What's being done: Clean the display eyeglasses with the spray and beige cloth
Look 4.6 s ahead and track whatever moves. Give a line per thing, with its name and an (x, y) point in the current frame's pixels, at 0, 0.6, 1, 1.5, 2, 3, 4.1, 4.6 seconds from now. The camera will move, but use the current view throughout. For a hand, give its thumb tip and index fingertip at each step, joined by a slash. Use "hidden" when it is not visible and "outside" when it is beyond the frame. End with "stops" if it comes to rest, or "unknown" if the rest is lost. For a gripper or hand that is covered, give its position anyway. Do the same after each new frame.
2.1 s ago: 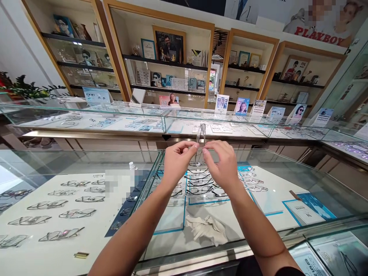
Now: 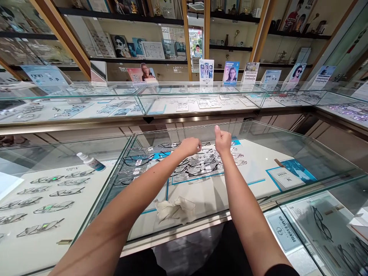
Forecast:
black thin-framed eyeglasses with tag: hidden (174, 145) (159, 152) (162, 153) (163, 151) (165, 148) (167, 148) (160, 150)
left hand: (199, 151)/(200, 151) (172, 145)/(172, 147) (156, 153)/(159, 154) (159, 155)/(163, 156) (160, 156)/(164, 156) (156, 154)/(161, 155) (159, 155)/(163, 156) (144, 148)/(148, 149)
right hand: (216, 126)/(221, 140) (214, 128)/(217, 141) (182, 143)/(190, 152) (164, 159)/(168, 159) (165, 158)/(169, 158) (180, 147)/(181, 148) (169, 159)/(168, 154) (171, 158)/(176, 157)

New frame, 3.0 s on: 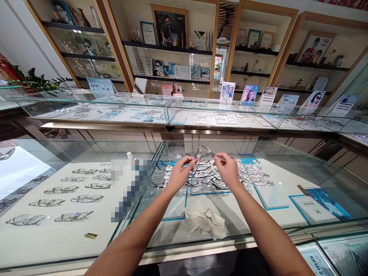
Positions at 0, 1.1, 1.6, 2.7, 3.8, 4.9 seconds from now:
black thin-framed eyeglasses with tag: (201, 156) (203, 157) (197, 158) (214, 155) (216, 153) (199, 166)
small white spray bottle: (132, 159) (132, 159) (132, 159) (132, 159) hidden (182, 167)
left hand: (196, 161)/(197, 162) (198, 162)/(198, 163) (187, 154)/(187, 156) (179, 154)/(180, 149) unknown
right hand: (215, 158)/(214, 158) (204, 167)/(203, 163) (204, 167)/(208, 166) (206, 165)/(203, 161) (214, 160)/(209, 160) (198, 173)/(192, 179)

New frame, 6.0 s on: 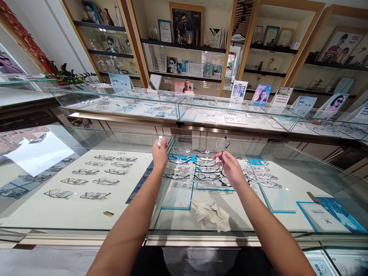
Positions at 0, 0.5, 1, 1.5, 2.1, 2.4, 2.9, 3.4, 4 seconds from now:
black thin-framed eyeglasses with tag: (221, 153) (227, 152) (230, 151) (235, 150) (235, 149) (232, 150) (226, 154) stops
small white spray bottle: (160, 144) (149, 151) (156, 150) stops
beige cleaning cloth: (212, 215) (212, 215) (212, 215) (220, 214) (206, 169) (204, 163) (211, 169) (211, 173) (211, 175)
left hand: (164, 138)/(166, 145) (155, 153)/(150, 151) (159, 143)/(141, 139) (211, 218)/(214, 209) (211, 162)/(212, 170) (207, 156)/(204, 164) (208, 157)/(204, 161) (217, 167)/(215, 166) (215, 165)/(216, 165)
right hand: (222, 155)/(217, 158) (229, 151)/(224, 152) (232, 149)/(228, 149) (238, 146)/(234, 146) (238, 146)/(233, 146) (235, 147)/(230, 148) (229, 150)/(224, 152) (226, 152)/(220, 154) (225, 152)/(219, 153)

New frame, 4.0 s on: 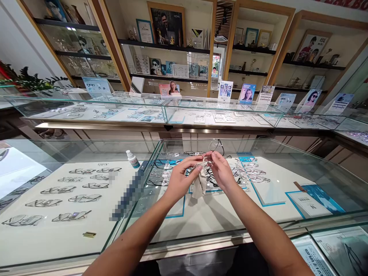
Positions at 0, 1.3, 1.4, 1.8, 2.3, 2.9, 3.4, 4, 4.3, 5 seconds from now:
black thin-framed eyeglasses with tag: (212, 154) (210, 155) (209, 155) (210, 155) (204, 155) stops
beige cleaning cloth: (198, 179) (200, 182) (201, 181) (201, 180) (198, 176) (197, 174) (196, 170) (195, 171) (199, 173) (198, 173)
left hand: (202, 168)/(203, 168) (205, 172)/(198, 170) (206, 172)/(195, 171) (206, 172)/(206, 171) (202, 163)/(202, 161) (200, 163)/(204, 166) (202, 164)/(204, 162) (198, 162)/(201, 161) (202, 166)/(205, 160) (198, 163)/(204, 164)
right hand: (211, 153)/(207, 155) (205, 158)/(201, 159) (206, 158)/(201, 159) (205, 159)/(201, 161) (200, 165)/(195, 159) (201, 163)/(195, 159) (201, 163)/(198, 164) (200, 164)/(197, 165) (203, 161)/(200, 161) (202, 162)/(199, 162)

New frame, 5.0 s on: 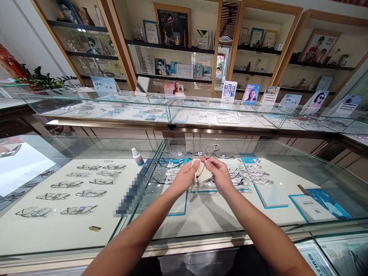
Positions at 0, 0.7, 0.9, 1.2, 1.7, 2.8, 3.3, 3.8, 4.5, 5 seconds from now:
black thin-framed eyeglasses with tag: (207, 156) (217, 150) (210, 153) (203, 159) (199, 164) (198, 167) (198, 167) (197, 168) (200, 163) (200, 164)
beige cleaning cloth: (201, 172) (197, 164) stops
left hand: (202, 162)/(207, 163) (192, 152)/(199, 157) (189, 150)/(197, 155) (190, 153)/(199, 159) (200, 162)/(202, 160) (196, 159)/(197, 164) (196, 159)/(197, 166) (194, 156)/(196, 168) (200, 163)/(201, 158) (199, 162)/(201, 159)
right hand: (206, 161)/(203, 162) (218, 153)/(215, 154) (213, 157)/(211, 160) (204, 164)/(201, 167) (197, 171)/(195, 173) (195, 176)/(192, 178) (195, 175)/(194, 177) (194, 176)/(192, 178) (201, 167)/(198, 171) (201, 167)/(199, 171)

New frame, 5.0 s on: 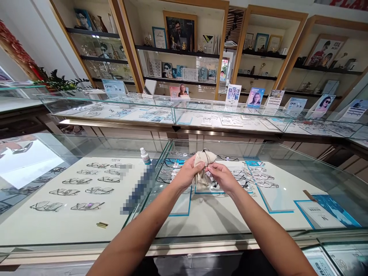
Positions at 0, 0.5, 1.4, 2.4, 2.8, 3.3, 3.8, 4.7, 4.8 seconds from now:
black thin-framed eyeglasses with tag: (207, 164) (207, 162) (204, 164) (228, 153) (229, 154) (217, 156) (211, 161) (204, 168) (205, 168)
beige cleaning cloth: (204, 163) (205, 165) (200, 167) (213, 201) (208, 207) stops
left hand: (206, 163)/(207, 159) (207, 164)/(209, 158) (199, 154)/(203, 163) (215, 213)/(221, 206) (221, 175)/(223, 175) (210, 163)/(209, 169) (208, 165)/(210, 170) (199, 159)/(199, 159) (202, 161)/(201, 161)
right hand: (208, 168)/(205, 171) (209, 167)/(206, 170) (203, 172)/(202, 175) (232, 156)/(230, 158) (233, 155)/(231, 158) (226, 158)/(223, 162) (217, 163)/(215, 166) (212, 168)/(209, 172) (211, 168)/(209, 171)

